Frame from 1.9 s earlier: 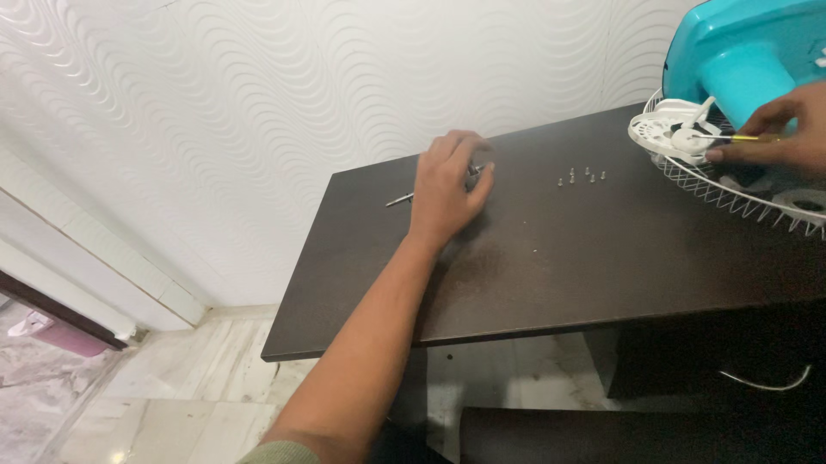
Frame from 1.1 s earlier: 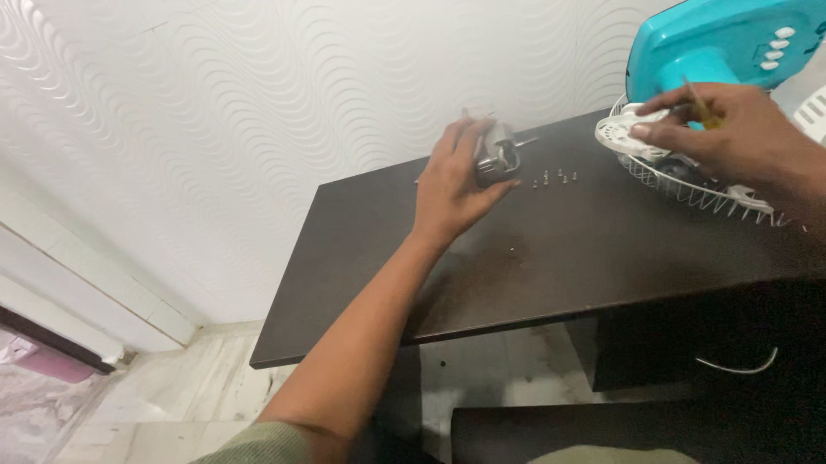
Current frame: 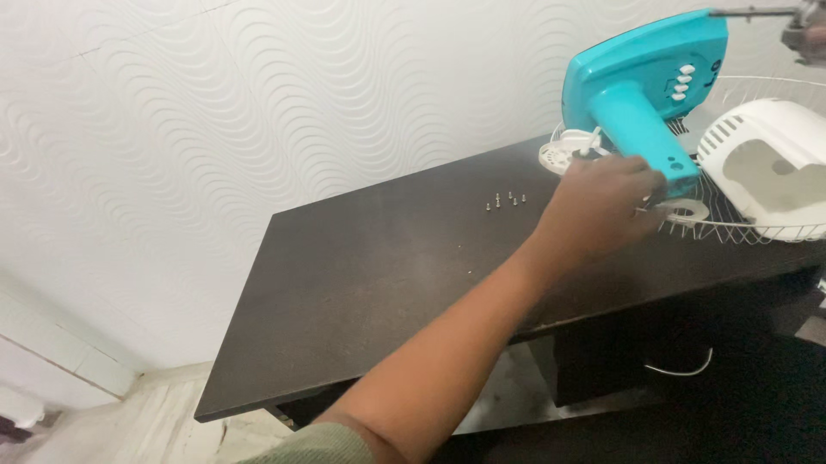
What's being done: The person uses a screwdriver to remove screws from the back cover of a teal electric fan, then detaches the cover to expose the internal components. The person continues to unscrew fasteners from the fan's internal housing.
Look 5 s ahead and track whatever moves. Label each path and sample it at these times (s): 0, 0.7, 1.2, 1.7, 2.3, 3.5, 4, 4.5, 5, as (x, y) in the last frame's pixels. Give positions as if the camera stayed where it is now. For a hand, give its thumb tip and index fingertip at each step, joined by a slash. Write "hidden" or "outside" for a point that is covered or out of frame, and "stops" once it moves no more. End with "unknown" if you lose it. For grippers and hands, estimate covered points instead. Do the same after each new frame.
yellow-handled screwdriver: hidden hidden hidden (736, 66) (629, 127) hidden hidden (492, 134) (463, 208)
teal fan base with black cover: (639, 93) (639, 93) (639, 93) (639, 93) (635, 89) (605, 43) (509, 56) (389, 187) (348, 184)
left hand: (670, 208)/(663, 186) (644, 232)/(650, 218) (642, 241)/(651, 216) (643, 244)/(653, 215) (641, 246)/(651, 215) (644, 241)/(648, 201) (396, 97)/(363, 75) (358, 200)/(384, 195) (300, 201)/(309, 188)

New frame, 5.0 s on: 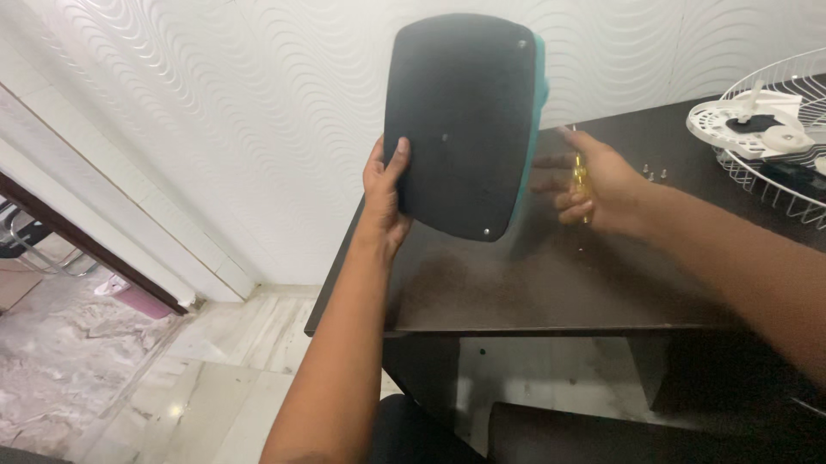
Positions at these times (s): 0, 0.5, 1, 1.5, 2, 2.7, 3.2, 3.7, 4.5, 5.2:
yellow-handled screwdriver: (580, 170) (552, 166) (553, 148) (533, 193) (526, 195) (533, 195) (530, 200) (514, 197) (532, 187) (530, 193)
teal fan base with black cover: (462, 129) (469, 135) (468, 134) (485, 119) (488, 118) stops
left hand: (405, 145)/(412, 132) (430, 151)/(406, 143) (456, 160)/(452, 162) (476, 147)/(473, 144) (486, 152)/(476, 139) stops
right hand: (565, 129)/(539, 167) (539, 169)/(533, 165) (554, 155)/(536, 143) (520, 199)/(515, 188) (520, 199)/(515, 192) (526, 197)/(524, 189) (516, 206)/(517, 200) (518, 213)/(512, 197) (522, 195)/(523, 180) (527, 201)/(520, 193)

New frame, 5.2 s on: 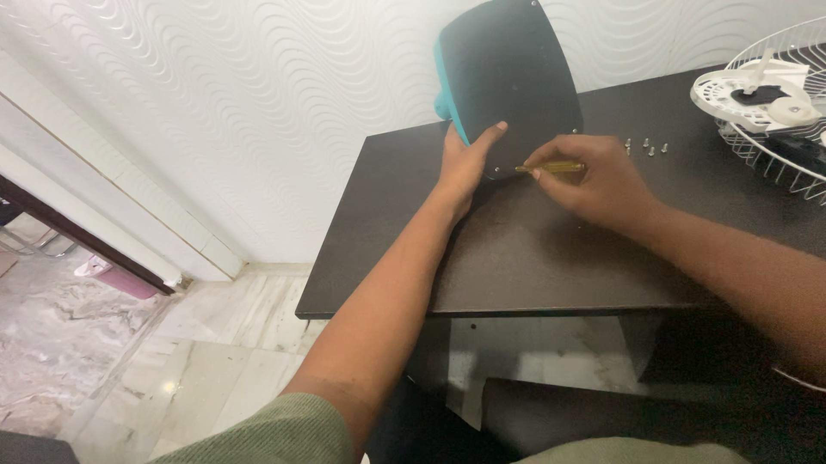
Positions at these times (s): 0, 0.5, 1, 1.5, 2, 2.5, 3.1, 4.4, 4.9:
right hand: (538, 175)/(532, 168) (528, 178)/(539, 174) (526, 178)/(537, 174) (526, 184)/(528, 175) (526, 181)/(534, 175) (529, 187)/(524, 174) (526, 190)/(525, 177) (528, 192)/(526, 177) (526, 186)/(532, 176)

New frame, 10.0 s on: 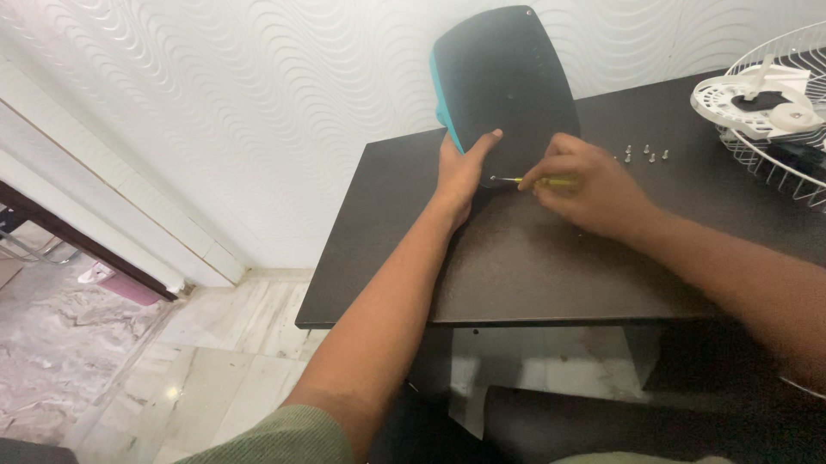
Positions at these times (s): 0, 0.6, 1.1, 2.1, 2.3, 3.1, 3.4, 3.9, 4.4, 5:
yellow-handled screwdriver: (537, 180) (536, 185) (544, 164) (543, 176) (540, 180) (544, 184) (543, 182) (575, 143) (690, 105) (631, 153)
teal fan base with black cover: (505, 94) (506, 93) (513, 92) (531, 95) (531, 95) (533, 97) (535, 96) (497, 104) stops
small silver screw: (493, 178) (495, 177) (504, 176) hidden hidden hidden hidden hidden hidden (619, 172)
left hand: (497, 132)/(485, 122) (498, 132)/(484, 122) (490, 125)/(483, 118) (513, 130)/(493, 112) (512, 130)/(493, 114) (521, 142)/(500, 119) (519, 144)/(499, 120) (467, 130)/(467, 129) (470, 125)/(466, 125) (468, 122)/(461, 119)
right hand: (533, 194)/(526, 186) (531, 195)/(528, 182) (533, 178)/(537, 173) (531, 191)/(544, 178) (532, 190)/(536, 176) (542, 197)/(544, 185) (544, 193)/(545, 182) (564, 159)/(555, 152) (655, 128)/(648, 120) (627, 175)/(631, 169)

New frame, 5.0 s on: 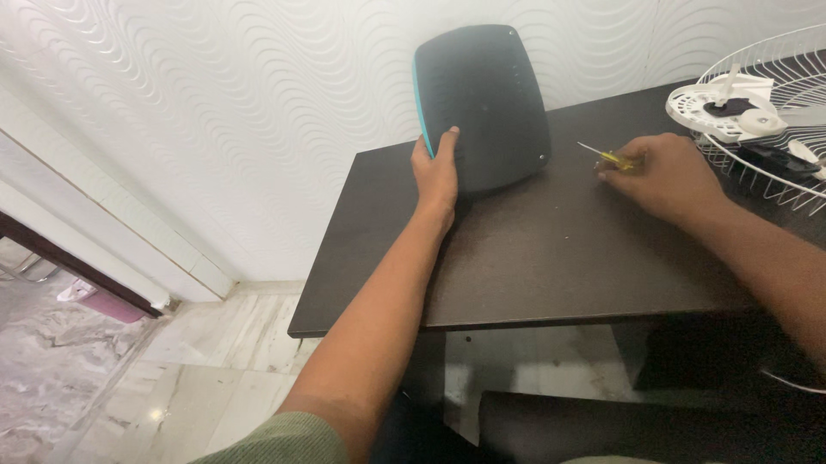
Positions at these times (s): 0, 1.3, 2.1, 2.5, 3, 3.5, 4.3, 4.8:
yellow-handled screwdriver: (610, 157) (609, 156) (543, 171) (535, 177) (532, 186) (531, 190) (527, 190) (514, 190)
teal fan base with black cover: (481, 110) (480, 111) (462, 108) (467, 107) (501, 113) (502, 112) (496, 114) (494, 114)
left hand: (453, 129)/(446, 126) (452, 133)/(445, 132) (432, 126)/(426, 130) (423, 122)/(417, 140) (481, 136)/(465, 136) stops
right hand: (607, 178)/(611, 173) (601, 187)/(612, 163) (545, 184)/(548, 168) (529, 183)/(534, 178) (529, 190)/(531, 184) (521, 196)/(524, 189) (520, 195)/(523, 188) (524, 201)/(518, 186)

